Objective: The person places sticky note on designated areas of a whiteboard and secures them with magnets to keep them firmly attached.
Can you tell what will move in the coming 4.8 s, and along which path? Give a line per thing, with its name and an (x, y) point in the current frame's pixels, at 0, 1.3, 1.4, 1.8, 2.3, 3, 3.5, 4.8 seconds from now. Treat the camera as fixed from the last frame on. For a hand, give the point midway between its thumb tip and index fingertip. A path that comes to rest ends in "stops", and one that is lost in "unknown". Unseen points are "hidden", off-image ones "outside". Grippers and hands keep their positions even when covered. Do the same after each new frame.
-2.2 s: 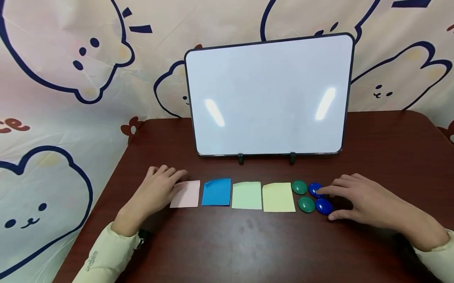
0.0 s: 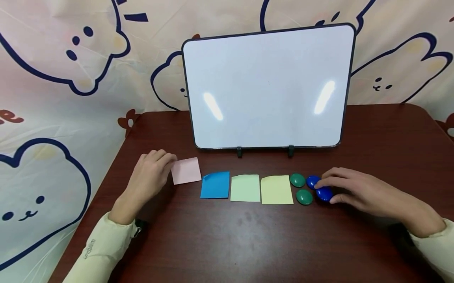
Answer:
pink sticky note: (186, 171) (185, 167) (185, 167) (187, 165) (191, 162) (195, 157) (199, 153) (209, 151)
round blue magnet: (324, 193) (325, 182) (325, 181) (324, 179) (319, 174) (317, 169) (314, 167) (308, 158)
left hand: (169, 163) (168, 158) (168, 158) (168, 154) (172, 151) (176, 147) (181, 144) (193, 141)
right hand: (318, 195) (319, 184) (320, 183) (319, 180) (315, 177) (312, 171) (309, 169) (302, 161)

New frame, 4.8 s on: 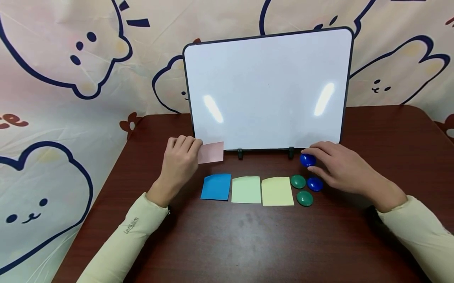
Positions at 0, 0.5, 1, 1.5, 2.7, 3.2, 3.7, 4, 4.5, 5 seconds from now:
pink sticky note: (210, 153) (216, 151) (215, 143) (215, 137) (219, 137) stops
round blue magnet: (308, 160) (302, 159) (301, 153) (297, 151) (292, 152) (284, 150) (278, 149) (272, 146) (272, 148) (261, 146)
left hand: (194, 143) (200, 143) (197, 135) (197, 130) (203, 128) stops
right hand: (303, 162) (297, 162) (296, 156) (291, 153) (288, 156) (279, 154) (272, 152) (268, 150) (267, 151) (256, 150)

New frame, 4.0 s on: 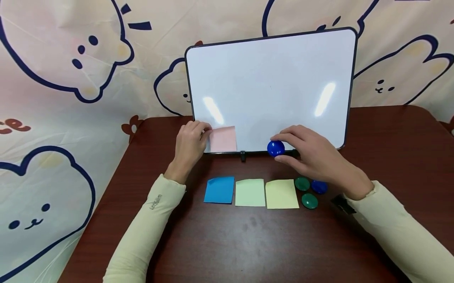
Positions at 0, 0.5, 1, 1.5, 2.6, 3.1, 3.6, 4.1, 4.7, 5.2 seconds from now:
round blue magnet: (276, 149) (276, 150) (265, 148) (258, 151) (245, 142) (238, 140) (231, 136) (228, 131) stops
right hand: (272, 152) (271, 154) (260, 152) (254, 154) (240, 144) (232, 141) (225, 137) (222, 133) stops

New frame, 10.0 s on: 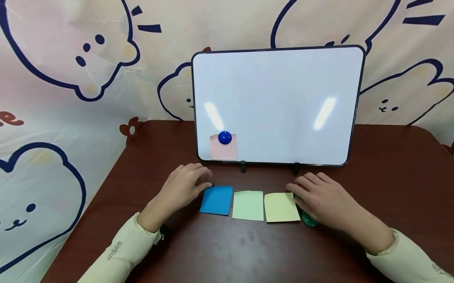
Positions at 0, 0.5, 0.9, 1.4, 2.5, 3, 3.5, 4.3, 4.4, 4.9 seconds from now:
right hand: (286, 193) (296, 190) (304, 193) (312, 203) stops

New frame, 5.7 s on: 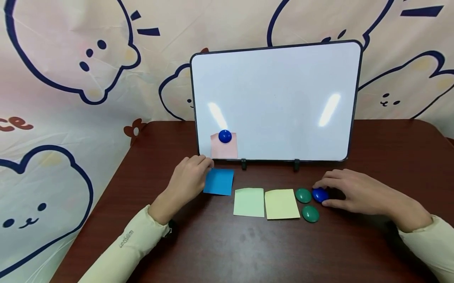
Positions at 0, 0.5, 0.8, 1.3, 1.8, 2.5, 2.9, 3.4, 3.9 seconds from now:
blue sticky note: (219, 182) (227, 182) (227, 179) (226, 171) (229, 167) (235, 161) (237, 159) (244, 155) (246, 152)
left hand: (206, 168) (212, 168) (212, 167) (209, 160) (212, 155) (217, 150) (220, 147) (226, 143) (231, 140)

